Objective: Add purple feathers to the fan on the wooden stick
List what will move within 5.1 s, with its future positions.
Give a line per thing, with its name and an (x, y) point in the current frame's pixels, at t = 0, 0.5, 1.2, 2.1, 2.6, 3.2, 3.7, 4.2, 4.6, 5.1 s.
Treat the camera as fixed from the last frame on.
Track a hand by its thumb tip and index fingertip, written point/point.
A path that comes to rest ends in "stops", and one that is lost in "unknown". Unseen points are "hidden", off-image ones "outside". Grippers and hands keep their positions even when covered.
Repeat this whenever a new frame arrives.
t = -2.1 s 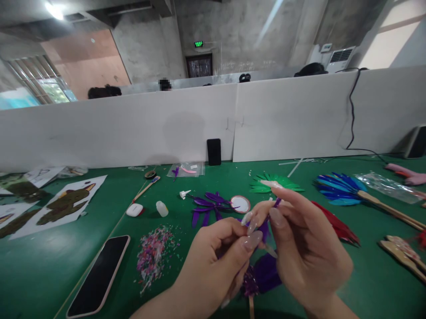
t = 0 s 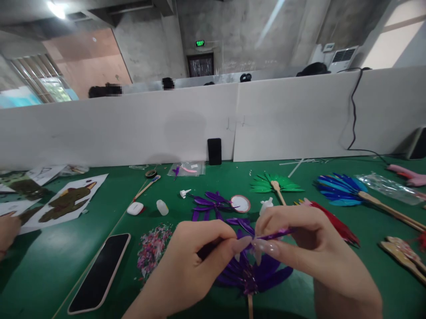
purple feather: (256, 239) (254, 250) (240, 226) (211, 203) (214, 215) (229, 215) (233, 214) stops
left hand: (234, 239)/(230, 259) (245, 235)/(232, 267) (228, 223)/(224, 250) (201, 207)/(206, 224) (206, 213)/(208, 230) (217, 214)/(217, 234) (222, 214)/(221, 234) (221, 216)/(221, 235) stops
right hand: (257, 240)/(266, 246) (256, 256)/(277, 268) (246, 228)/(247, 233) (209, 224)/(202, 227) (194, 232)/(182, 222) (237, 214)/(221, 206) (243, 213)/(226, 204) (243, 214)/(227, 212) (243, 217)/(228, 211) (243, 213)/(230, 209)

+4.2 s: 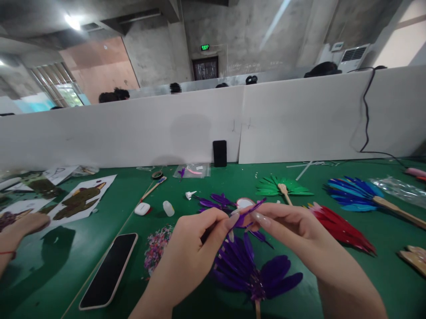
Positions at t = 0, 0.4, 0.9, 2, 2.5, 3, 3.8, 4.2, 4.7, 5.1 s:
purple feather: (242, 216) (241, 218) (241, 218) (247, 224) (257, 222) (257, 223) stops
left hand: (230, 218)/(229, 237) (231, 218)/(229, 239) (231, 218)/(229, 240) (241, 215)/(231, 243) (258, 229)/(251, 252) (250, 233)/(241, 262) (244, 231)/(240, 251) (246, 229)/(243, 248) (246, 233)/(243, 250) (245, 230)/(244, 254)
right hand: (251, 217)/(235, 214) (251, 220)/(236, 213) (252, 215)/(238, 211) (255, 225)/(251, 217) (263, 211)/(262, 223) (263, 211)/(264, 229) (270, 221)/(271, 200) (270, 217)/(269, 196) (281, 216)/(272, 193) (268, 215)/(265, 198)

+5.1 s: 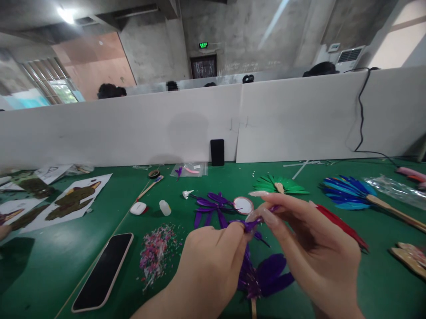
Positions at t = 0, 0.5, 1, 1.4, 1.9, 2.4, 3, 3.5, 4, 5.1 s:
right hand: (264, 214)/(261, 197) (259, 220)/(257, 198) (266, 213)/(261, 201) (256, 219)/(260, 211) (261, 214)/(259, 198) (258, 222)/(259, 219) (254, 227)/(260, 221) (252, 236)/(256, 223) (253, 231)/(259, 222) (255, 228)/(257, 221)

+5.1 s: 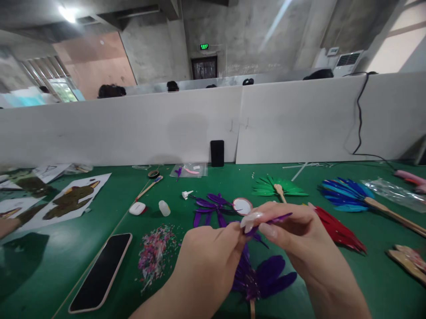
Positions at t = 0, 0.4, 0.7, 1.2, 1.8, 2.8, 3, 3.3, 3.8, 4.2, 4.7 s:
purple feather: (256, 229) (255, 221) (254, 216) (250, 216) (254, 224) (254, 222) (254, 223) (253, 221) (254, 222) (252, 215) (253, 214)
left hand: (236, 229)/(237, 256) (240, 228)/(246, 244) (246, 225)/(245, 246) (245, 210)/(249, 230) (255, 216)/(255, 237) (250, 213)/(257, 234) (249, 213)/(258, 235) (249, 213)/(253, 233) (249, 213)/(255, 234) (249, 209)/(250, 228) (243, 215)/(253, 224)
right hand: (256, 229)/(258, 222) (253, 226)/(259, 214) (255, 212)/(257, 207) (258, 212)/(254, 209) (260, 222)/(263, 217) (260, 217)/(263, 214) (259, 217)/(260, 213) (258, 223)/(261, 214) (258, 216)/(260, 214) (256, 218)/(256, 203) (263, 215)/(254, 205)

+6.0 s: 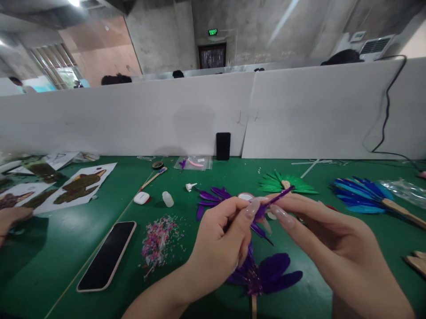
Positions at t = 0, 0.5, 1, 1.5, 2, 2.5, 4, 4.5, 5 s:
purple feather: (262, 210) (263, 210) (268, 211) (271, 214) (274, 217) (275, 219) (273, 216) (265, 213) (264, 215)
left hand: (258, 202)/(260, 223) (252, 211)/(261, 224) (255, 220)/(262, 225) (258, 224)/(266, 229) (262, 226)/(268, 237) (259, 227)/(269, 233) (260, 226)/(266, 234) (254, 208)/(259, 234) (255, 207)/(262, 240)
right hand: (273, 217)/(265, 205) (271, 216)/(264, 206) (270, 217)/(264, 206) (276, 220)/(274, 217) (272, 224)/(275, 219) (271, 221)/(276, 220) (276, 238)/(274, 217) (270, 217)/(269, 212) (311, 206)/(305, 219)

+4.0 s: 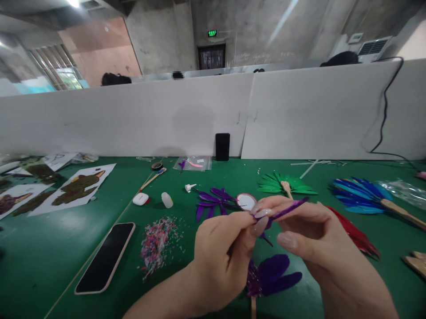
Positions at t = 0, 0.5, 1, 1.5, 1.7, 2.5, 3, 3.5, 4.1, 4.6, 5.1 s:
purple feather: (272, 218) (264, 215) (263, 217) (264, 214) (268, 217) (276, 226) (277, 223) (278, 222) (277, 220) (274, 220) (262, 216)
left hand: (259, 228)/(266, 236) (253, 209)/(258, 236) (254, 208)/(261, 241) (256, 208)/(267, 237) (259, 210)/(270, 239) (268, 221)/(274, 247) (268, 218)/(278, 240) (266, 222)/(279, 237) (267, 217)/(278, 234) (264, 216)/(275, 238) (254, 206)/(256, 236)
right hand: (274, 240)/(273, 219) (269, 218)/(268, 213) (310, 207)/(304, 220) (289, 205)/(271, 198) (279, 212)/(271, 202) (276, 224)/(285, 219) (303, 210)/(280, 217) (285, 216)/(285, 216) (278, 216)/(275, 210) (282, 213)/(278, 211) (274, 209)/(265, 203)

